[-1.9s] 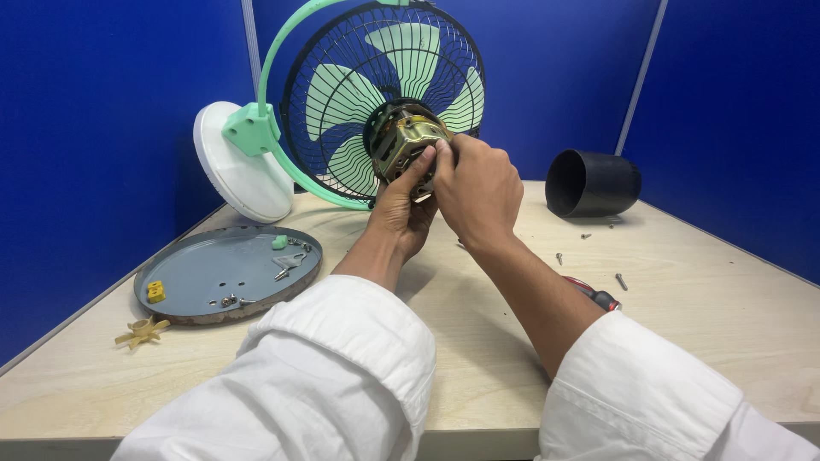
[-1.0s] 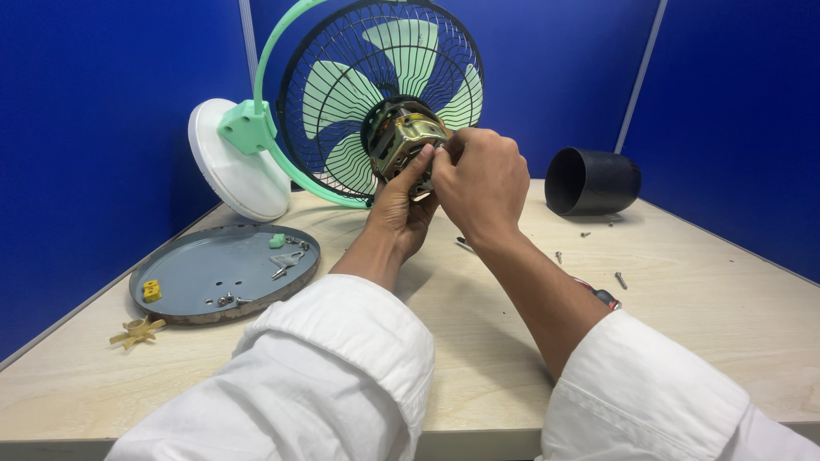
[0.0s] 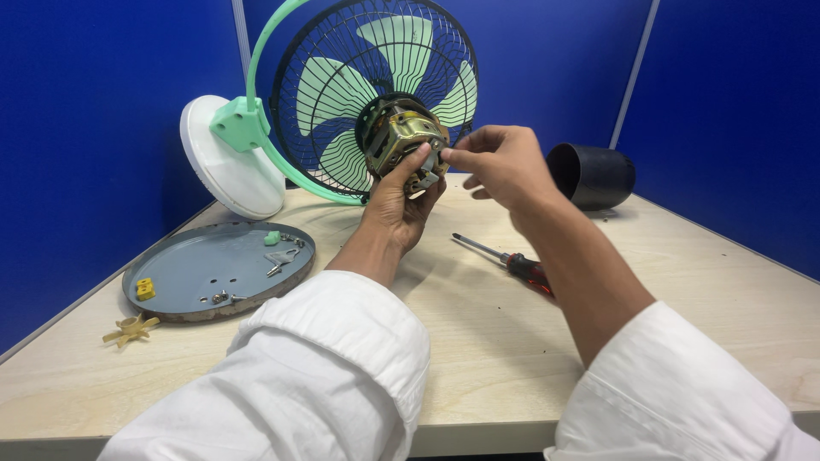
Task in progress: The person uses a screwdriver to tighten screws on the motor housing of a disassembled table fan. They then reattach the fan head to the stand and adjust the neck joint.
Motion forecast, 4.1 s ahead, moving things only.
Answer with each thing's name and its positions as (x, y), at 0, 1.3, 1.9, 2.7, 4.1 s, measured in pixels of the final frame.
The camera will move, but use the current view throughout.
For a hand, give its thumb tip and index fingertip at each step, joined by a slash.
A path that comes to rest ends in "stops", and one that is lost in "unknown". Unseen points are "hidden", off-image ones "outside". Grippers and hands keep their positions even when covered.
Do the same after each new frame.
red and black screwdriver: (515, 265) (518, 236) (516, 235) (505, 247) (510, 229)
right hand: (443, 154)/(456, 159) (500, 239)/(502, 231) (500, 217)/(495, 217) (493, 207)/(481, 233) (493, 236)/(506, 243)

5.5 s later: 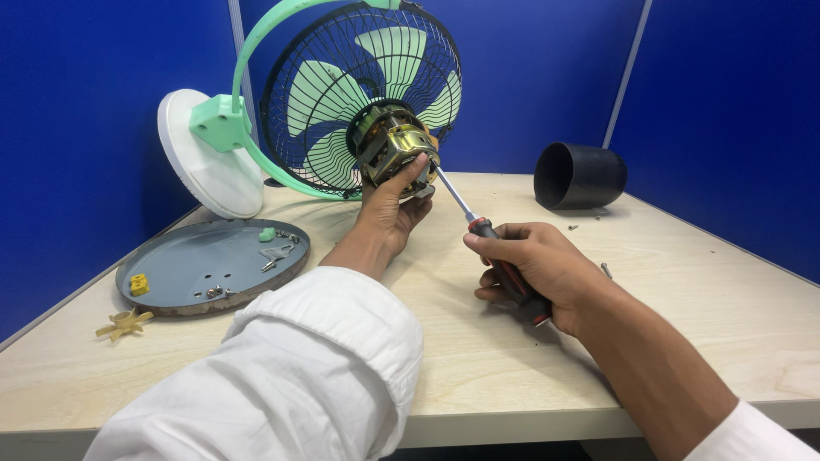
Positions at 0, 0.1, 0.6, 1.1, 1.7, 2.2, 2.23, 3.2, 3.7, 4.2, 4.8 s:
red and black screwdriver: (492, 246) (493, 241) (491, 244) (491, 244) (490, 246) (493, 245) (493, 245) (493, 242) (494, 240) (491, 235) (502, 228)
right hand: (470, 235)/(477, 257) (475, 234)/(481, 253) (466, 235)/(479, 252) (473, 222)/(462, 249) (474, 228)/(474, 252) (472, 234)/(484, 234) (472, 234)/(484, 234) (485, 221)/(490, 228) (478, 250)/(498, 252) (477, 225)/(489, 257) (487, 235)/(502, 222)

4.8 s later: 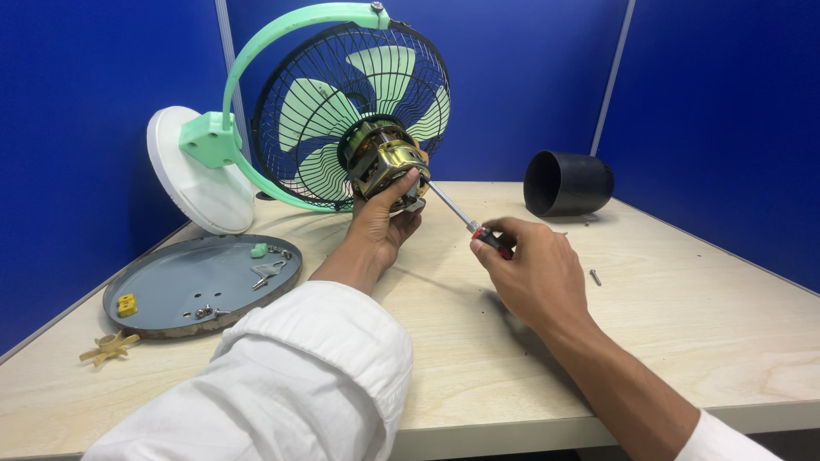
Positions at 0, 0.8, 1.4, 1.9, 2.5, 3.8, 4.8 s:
red and black screwdriver: (489, 239) (484, 252) (486, 246) (482, 247) (483, 249) (480, 247) (466, 262)
right hand: (475, 247)/(489, 234) (473, 246)/(487, 235) (464, 246)/(487, 264) (465, 253)/(484, 263) (466, 255)/(490, 262) (469, 246)/(478, 257) (458, 244)/(452, 269)

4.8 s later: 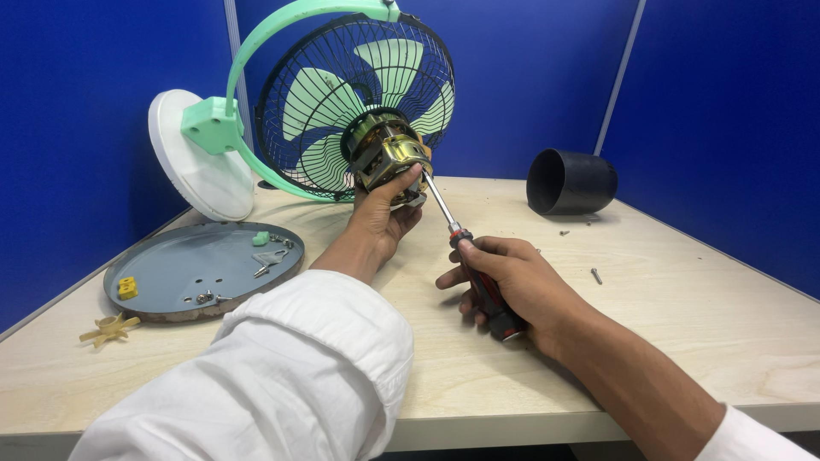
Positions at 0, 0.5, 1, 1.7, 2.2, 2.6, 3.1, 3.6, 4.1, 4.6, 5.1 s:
left hand: (419, 172)/(389, 165) (422, 174)/(398, 170) (423, 175)/(398, 170) (423, 176)/(396, 170) (424, 177)/(404, 173) (423, 176)/(399, 169) (425, 175)/(400, 170) (425, 179)/(398, 172) (427, 181)/(400, 171) stops
right hand: (463, 238)/(455, 263) (461, 260)/(489, 256) (452, 242)/(462, 263) (464, 236)/(459, 260) (453, 265)/(488, 276) (456, 230)/(461, 269) (458, 239)/(482, 282) (468, 227)/(462, 268) (454, 238)/(460, 275) (457, 247)/(473, 278) (462, 237)/(461, 272)

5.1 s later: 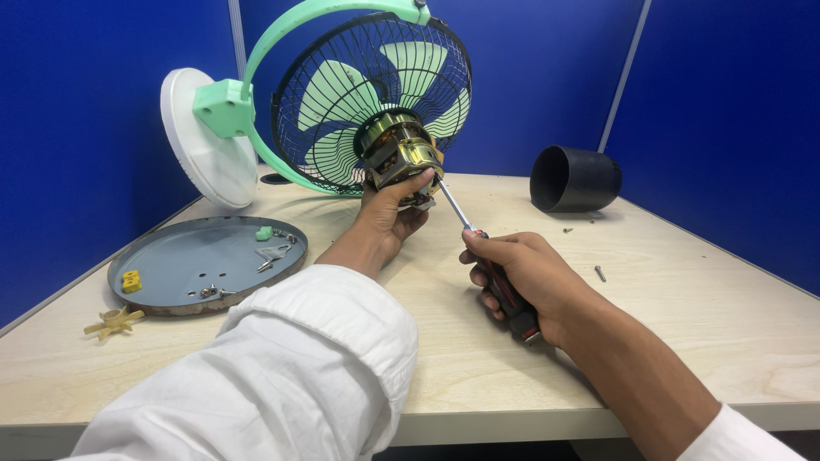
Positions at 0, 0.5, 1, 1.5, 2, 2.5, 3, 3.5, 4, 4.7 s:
red and black screwdriver: (487, 259) (486, 243) (488, 238) (483, 248) (480, 257) (518, 242) (495, 262) (494, 263) (491, 262) (497, 274)
left hand: (432, 177)/(408, 167) (427, 171)/(408, 168) (417, 164)/(416, 168) (353, 140)/(407, 148) (373, 143)/(411, 154) (350, 141)/(401, 145) (362, 158)/(411, 157) (374, 160)/(423, 160) (379, 137)/(424, 157) (383, 142)/(419, 153)
right hand: (466, 233)/(464, 268) (460, 238)/(476, 271) (467, 227)/(478, 270) (466, 226)/(465, 270) (473, 221)/(452, 267) (495, 243)/(497, 258) (504, 287)/(497, 258) (495, 285)/(496, 257) (484, 274)/(490, 259) (565, 175)/(563, 170)

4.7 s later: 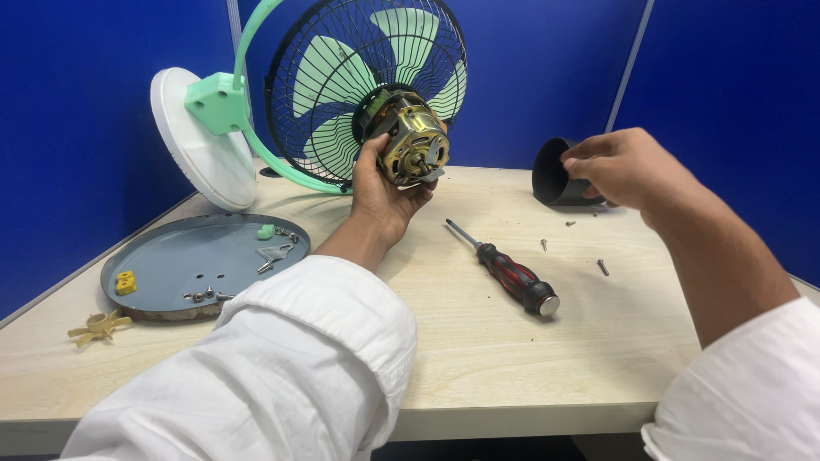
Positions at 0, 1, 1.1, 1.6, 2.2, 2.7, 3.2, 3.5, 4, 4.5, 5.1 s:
mint green table fan: (364, 100) (387, 103) (384, 101) (379, 96) (382, 104) (408, 106) (409, 113) (402, 118) stops
left hand: (384, 135)/(421, 145) (371, 133)/(430, 156) (364, 134)/(419, 155) (345, 133)/(410, 158) (349, 142)/(401, 156) (374, 141)/(415, 164) (384, 146)/(413, 172) (393, 151)/(403, 175) (393, 157)/(398, 178) (391, 155)/(398, 176) (386, 148)/(399, 176)
right hand: (570, 167)/(567, 161) (549, 207)/(554, 205) (542, 206)/(547, 203) (491, 191)/(490, 192) (422, 165)/(449, 154) (438, 168)/(452, 173) (441, 177)/(454, 183) (445, 185)/(452, 183) (443, 192)/(452, 186) (443, 194)/(453, 184) (416, 168)/(411, 156)

